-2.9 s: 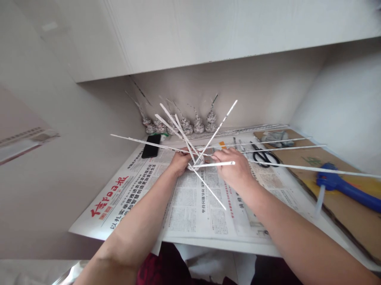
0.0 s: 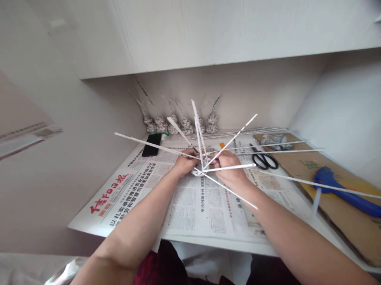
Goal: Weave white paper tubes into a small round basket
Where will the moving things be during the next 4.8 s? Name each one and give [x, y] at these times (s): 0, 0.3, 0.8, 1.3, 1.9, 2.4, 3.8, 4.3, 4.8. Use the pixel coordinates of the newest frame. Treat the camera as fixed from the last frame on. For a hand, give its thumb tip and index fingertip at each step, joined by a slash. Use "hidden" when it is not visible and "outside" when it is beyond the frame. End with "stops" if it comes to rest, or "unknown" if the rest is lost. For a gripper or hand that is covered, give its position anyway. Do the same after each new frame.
woven paper-tube basket with long spokes: [201, 167] [200, 166] [200, 167] [198, 165] [199, 168] [202, 171] [207, 174] stops
left hand: [204, 159]/[199, 159] [203, 157]/[197, 158] [202, 157]/[196, 159] [200, 157]/[194, 158] [202, 158]/[196, 160] [203, 161]/[200, 163] [201, 172]/[206, 163] [200, 171]/[207, 165] [207, 167]/[208, 165]
right hand: [215, 160]/[211, 161] [216, 159]/[213, 158] [212, 161]/[211, 162] [208, 162]/[214, 164] [205, 164]/[206, 158] [207, 164]/[208, 162] [209, 160]/[210, 160] stops

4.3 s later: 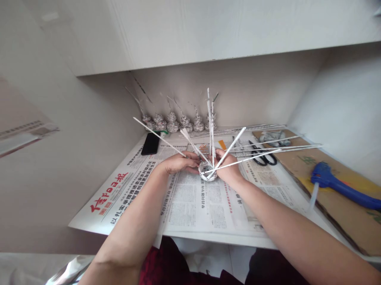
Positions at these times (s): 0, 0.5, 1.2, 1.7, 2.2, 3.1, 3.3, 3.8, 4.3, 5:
left hand: [200, 168]/[207, 162] [207, 164]/[207, 163] [205, 164]/[203, 163] [204, 165]/[205, 161] [204, 165]/[202, 164] [208, 164]/[207, 162] [210, 164]/[208, 163] [210, 165]/[211, 165] [209, 164]/[211, 163] [207, 165]/[211, 165]
right hand: [210, 157]/[209, 156] [209, 157]/[209, 158] [210, 156]/[210, 155] [209, 156]/[209, 155] [205, 161]/[207, 160] [219, 147]/[225, 143] [222, 141]/[226, 142] [221, 142]/[223, 145] [225, 140]/[229, 143] [217, 160]/[218, 164]

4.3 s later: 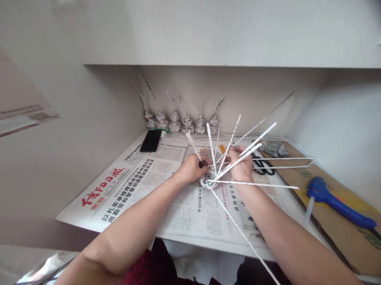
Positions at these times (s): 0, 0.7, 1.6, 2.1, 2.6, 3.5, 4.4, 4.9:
right hand: [228, 146]/[231, 148] [218, 164]/[218, 169] [217, 176]/[216, 178] [214, 178]/[212, 172] [210, 176]/[210, 173] [208, 171]/[209, 170] [212, 173]/[209, 177] [210, 176]/[207, 174]

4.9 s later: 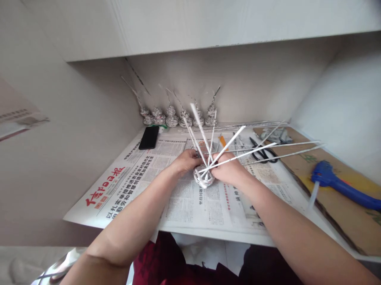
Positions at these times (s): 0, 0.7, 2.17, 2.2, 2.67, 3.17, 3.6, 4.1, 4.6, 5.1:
woven paper-tube basket with long spokes: [204, 176] [204, 173] [206, 172] [206, 172] [199, 165] [200, 165] [201, 167] stops
left hand: [210, 162]/[209, 160] [206, 159]/[204, 157] [208, 161]/[204, 161] [208, 161]/[205, 161] [200, 155]/[198, 154] [199, 154]/[197, 153] [200, 154]/[197, 154] stops
right hand: [210, 168]/[206, 166] [207, 163]/[210, 166] [204, 157]/[204, 156] [204, 157]/[204, 155] [211, 155]/[210, 153] [213, 159]/[206, 157] [213, 159]/[207, 155] [210, 158]/[208, 157] [208, 159]/[209, 160] [211, 159]/[211, 161]

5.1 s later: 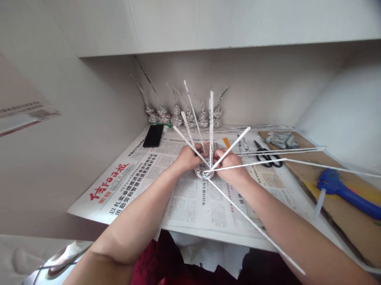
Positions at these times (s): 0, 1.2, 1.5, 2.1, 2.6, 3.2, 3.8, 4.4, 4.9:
left hand: [207, 156]/[203, 157] [204, 159]/[206, 158] [202, 160]/[206, 156] [202, 159]/[206, 157] [201, 159]/[207, 156] [199, 162]/[201, 158] [201, 161]/[202, 158] [203, 161]/[206, 160] [207, 162]/[206, 160]
right hand: [215, 161]/[215, 163] [215, 162]/[212, 161] [211, 163]/[210, 161] [212, 164]/[210, 163] [210, 162]/[207, 161] [209, 162]/[209, 165] [208, 162]/[210, 164] [210, 163]/[203, 160] [212, 160]/[211, 160]

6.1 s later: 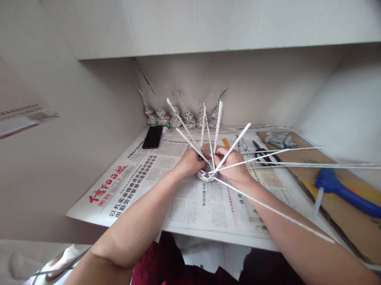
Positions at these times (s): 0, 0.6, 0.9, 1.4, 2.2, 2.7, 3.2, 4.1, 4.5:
right hand: [213, 155]/[215, 161] [214, 154]/[215, 155] [219, 146]/[221, 147] [215, 148]/[220, 149] [216, 163]/[212, 162] [216, 164]/[212, 162] [217, 166]/[215, 166] [214, 165]/[217, 161] [214, 168]/[213, 167]

